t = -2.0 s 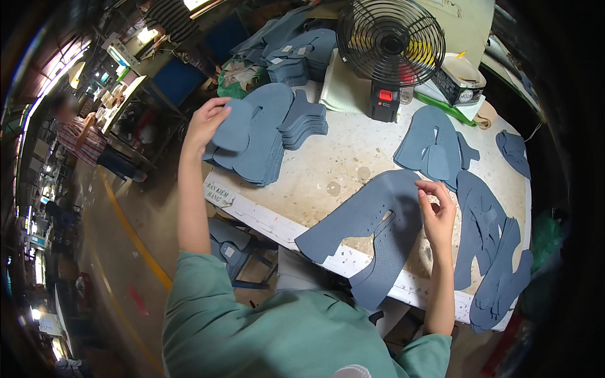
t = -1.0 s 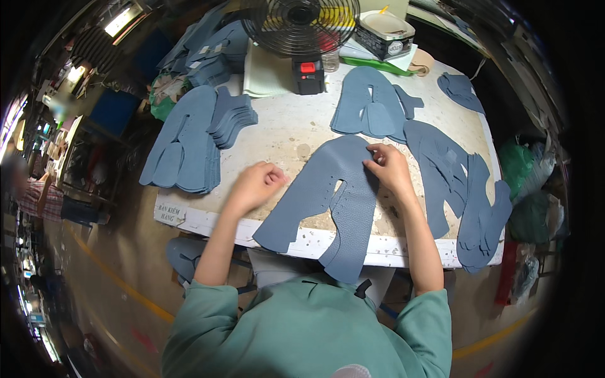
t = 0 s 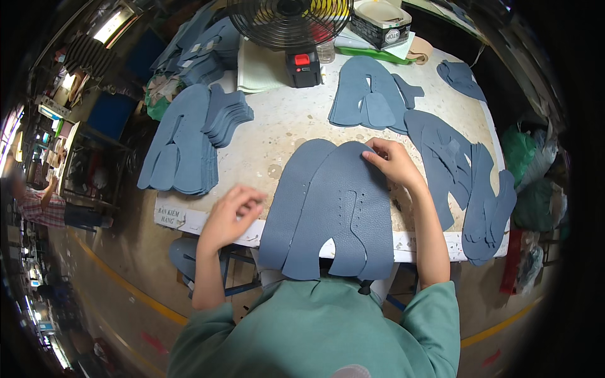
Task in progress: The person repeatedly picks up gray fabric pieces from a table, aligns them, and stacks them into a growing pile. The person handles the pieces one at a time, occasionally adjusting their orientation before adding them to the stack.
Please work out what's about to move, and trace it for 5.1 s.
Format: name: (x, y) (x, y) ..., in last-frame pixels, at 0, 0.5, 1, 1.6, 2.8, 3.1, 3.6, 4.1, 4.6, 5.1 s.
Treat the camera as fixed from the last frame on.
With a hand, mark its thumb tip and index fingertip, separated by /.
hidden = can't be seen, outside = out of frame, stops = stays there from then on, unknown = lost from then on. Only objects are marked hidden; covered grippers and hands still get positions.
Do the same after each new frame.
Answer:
gray U-shaped shoe upper: (347, 191) (348, 192) (338, 203) (334, 201) (320, 188) (325, 189) (325, 188) (326, 195) (331, 196) (349, 187)
left hand: (260, 209)/(266, 197) (339, 140)/(341, 166) (321, 145)/(319, 178) (325, 149)/(321, 174) (303, 116)/(293, 137) (306, 118)/(297, 136) (312, 122)/(303, 138) (329, 146)/(337, 141) (337, 171)/(337, 163) (329, 242)/(328, 240)
right hand: (364, 155)/(369, 157) (364, 141)/(350, 147) (362, 145)/(341, 168) (354, 145)/(341, 165) (324, 220)/(338, 221) (342, 249)/(361, 251) (373, 299)/(369, 299) (348, 133)/(342, 127) (337, 133)/(340, 144) (359, 116)/(366, 133)

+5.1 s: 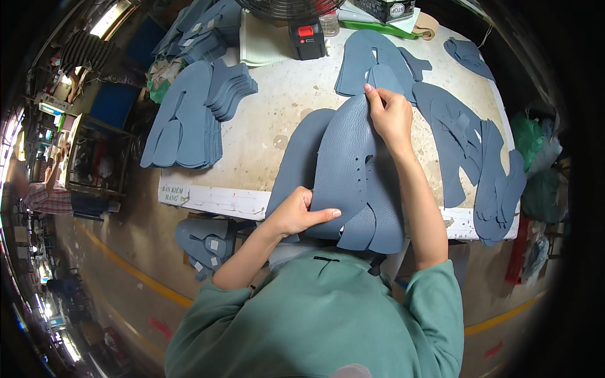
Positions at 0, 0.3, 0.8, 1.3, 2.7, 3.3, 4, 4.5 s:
gray U-shaped shoe upper: (357, 157) (353, 156) (354, 155) (356, 155) (391, 219) stops
gray U-shaped shoe upper: (299, 159) (299, 159) (299, 159) (305, 167) (346, 155) (344, 159) (337, 158) (329, 160)
left hand: (338, 214)/(336, 213) (323, 240)/(326, 238) (297, 255)/(306, 252) (326, 119)/(318, 111) (337, 103)/(344, 112) (324, 101)/(327, 135) (329, 98)/(329, 115) (313, 85)/(306, 102)
right hand: (366, 84)/(373, 102) (366, 86)/(372, 99) (360, 103)/(366, 99) (381, 121)/(377, 105) (357, 111)/(348, 112) (367, 108)/(344, 126) (343, 115)/(338, 131) (316, 121)/(324, 131)

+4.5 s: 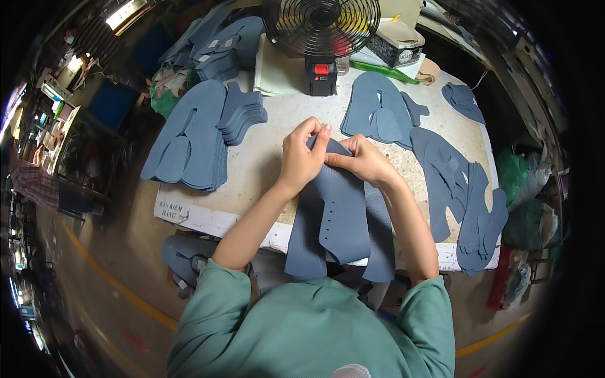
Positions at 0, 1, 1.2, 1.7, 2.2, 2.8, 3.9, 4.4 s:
gray U-shaped shoe upper: (380, 232) (380, 232) (380, 232) (380, 232) (380, 232) (380, 232) (380, 232) (345, 181)
gray U-shaped shoe upper: (333, 197) (326, 193) (330, 194) (336, 193) (341, 197) (357, 199) (364, 196) (376, 184)
left hand: (327, 126)/(317, 140) (306, 114)/(302, 131) (310, 117)/(307, 133) (344, 145)/(348, 150) (348, 169)/(349, 166) (347, 222)/(350, 212) (287, 282)/(290, 273) (339, 258)/(332, 249)
right hand: (325, 160)/(330, 169) (344, 274)/(359, 280) (358, 296)/(370, 301) (388, 206)/(378, 209) (346, 158)/(342, 156) (373, 140)/(372, 146) (386, 146)/(390, 143) (381, 184)/(364, 185)

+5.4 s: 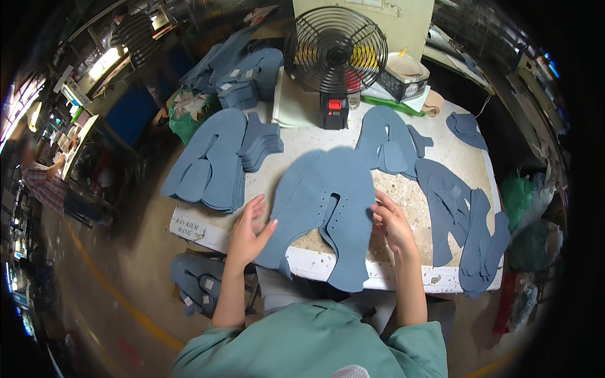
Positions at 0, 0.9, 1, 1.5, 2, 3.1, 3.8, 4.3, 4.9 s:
gray U-shaped shoe upper: (319, 191) (316, 171) (318, 176) (314, 200) (316, 198) (185, 139) (216, 142) (210, 148) (217, 144)
gray U-shaped shoe upper: (352, 189) (354, 177) (337, 214) hidden hidden hidden hidden hidden hidden
left hand: (275, 220)/(263, 201) (275, 238)/(275, 216) (267, 248)/(267, 226) (267, 234)/(267, 215) (302, 182)/(291, 170) (177, 98)/(175, 94) (221, 116)/(216, 110) (172, 163)/(162, 182) (244, 194)/(244, 192)
right hand: (373, 206)/(369, 193) (378, 204)/(374, 172) (367, 211)/(366, 180) (354, 231)/(354, 206) (374, 176)/(372, 161) (372, 176)/(366, 170) (370, 177)/(367, 171) (370, 177)/(364, 172) (365, 178)/(365, 178)

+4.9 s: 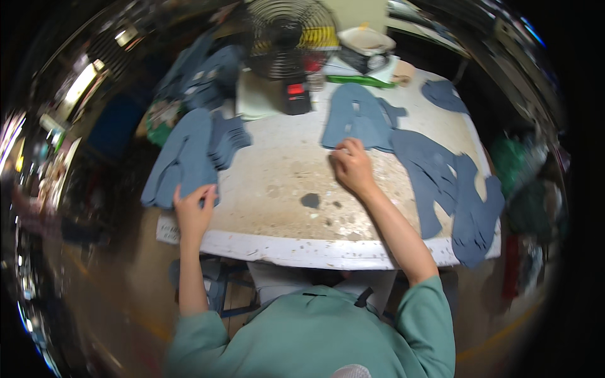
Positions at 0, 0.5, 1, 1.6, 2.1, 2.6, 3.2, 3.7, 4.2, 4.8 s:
pair of gray U-shaped shoe uppers: (475, 213) (475, 213) (475, 213) (471, 212) (480, 187) (398, 164) (342, 209) (329, 203) (326, 211) (326, 211)
gray shoe tongue piece: hidden (489, 222) (489, 222) (486, 216) (496, 165) (378, 95) (324, 180) (314, 202) (306, 208) (309, 187)
gray shoe tongue piece: hidden hidden hidden hidden (483, 183) (372, 134) (341, 198) (339, 198) (334, 199) (304, 211)
left hand: (217, 192)/(217, 190) (358, 263)/(364, 250) (355, 262)/(361, 249) (355, 263)/(362, 250) (357, 265)/(364, 252) (261, 214)/(267, 212) (274, 193)/(268, 178) (281, 251)/(270, 248) (305, 196)/(295, 191) (319, 194)/(303, 192)
right hand: (338, 158)/(338, 157) (435, 189)/(432, 178) (478, 259)/(482, 260) (487, 230)/(484, 234) (504, 177)/(509, 175) (416, 101)/(412, 80) (349, 166)/(347, 151) (354, 168)/(344, 142) (353, 192)/(333, 169) (325, 175)/(329, 168)

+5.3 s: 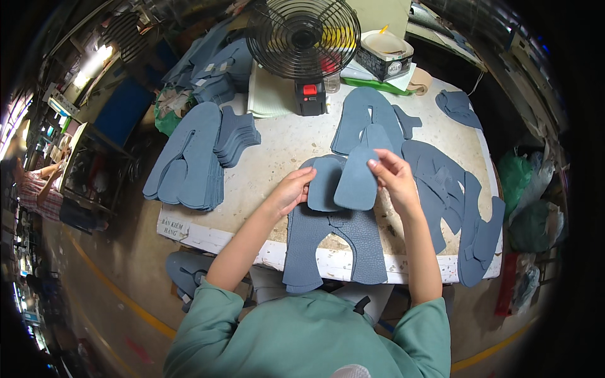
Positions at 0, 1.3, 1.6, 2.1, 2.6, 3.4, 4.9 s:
gray shoe tongue piece: (357, 180) (166, 181) (171, 180) stops
small perforated gray heel pieces: hidden (317, 188) (317, 188) (333, 190) (330, 166) (338, 170) (236, 126)
left hand: (316, 169)/(325, 171) (171, 176)/(164, 173) (176, 175)/(168, 173) (307, 149)/(307, 143) (328, 168)/(331, 159) (332, 184)/(339, 163) (230, 132)/(220, 113)
right hand: (370, 161)/(364, 158) (347, 181)/(341, 178) (346, 182)/(341, 177) (342, 190)/(345, 180) (352, 173)/(347, 165) (365, 166)/(366, 161) (376, 160)/(372, 156)

